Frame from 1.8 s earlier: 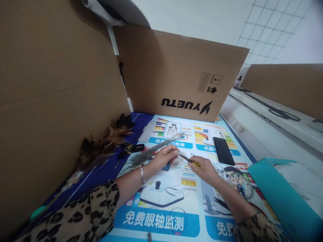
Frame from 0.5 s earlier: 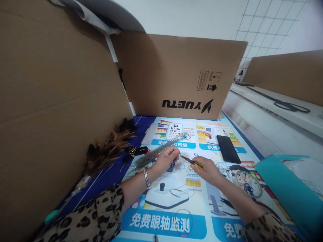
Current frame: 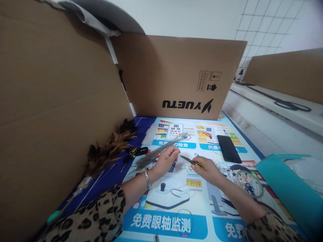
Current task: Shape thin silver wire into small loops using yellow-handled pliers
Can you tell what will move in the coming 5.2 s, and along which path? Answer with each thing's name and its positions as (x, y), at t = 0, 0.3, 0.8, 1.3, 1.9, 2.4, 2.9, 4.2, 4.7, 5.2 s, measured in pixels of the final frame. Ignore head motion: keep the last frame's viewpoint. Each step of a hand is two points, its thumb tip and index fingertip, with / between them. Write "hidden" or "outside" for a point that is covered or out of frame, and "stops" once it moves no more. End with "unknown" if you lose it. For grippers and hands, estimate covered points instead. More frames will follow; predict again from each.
left hand: (178, 150)/(180, 156) (179, 151)/(179, 156) (179, 153)/(180, 157) (180, 154)/(180, 158) (182, 155)/(178, 153) (182, 157)/(180, 153) stops
right hand: (193, 166)/(192, 166) (192, 166)/(191, 167) (192, 167)/(191, 167) (193, 168)/(192, 169) (194, 164)/(194, 166) (194, 164)/(193, 165) (194, 164)/(193, 163) (195, 163)/(194, 159) stops

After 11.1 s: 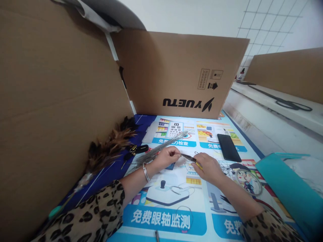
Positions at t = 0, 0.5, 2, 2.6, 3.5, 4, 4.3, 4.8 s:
left hand: (181, 156)/(179, 157) (182, 155)/(181, 156) (182, 157)/(180, 159) (181, 159)/(179, 160) (179, 152)/(181, 150) (180, 153)/(180, 148) (181, 155)/(181, 147) (182, 156)/(181, 155)

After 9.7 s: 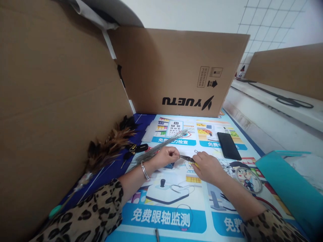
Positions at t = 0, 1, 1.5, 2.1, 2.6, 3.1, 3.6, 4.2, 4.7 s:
left hand: (180, 157)/(178, 159) (180, 157)/(177, 159) (181, 155)/(181, 156) (180, 154)/(179, 156) (180, 156)/(178, 158) (181, 154)/(180, 155) (182, 154)/(182, 155) (182, 153)/(181, 155) (180, 150)/(180, 152)

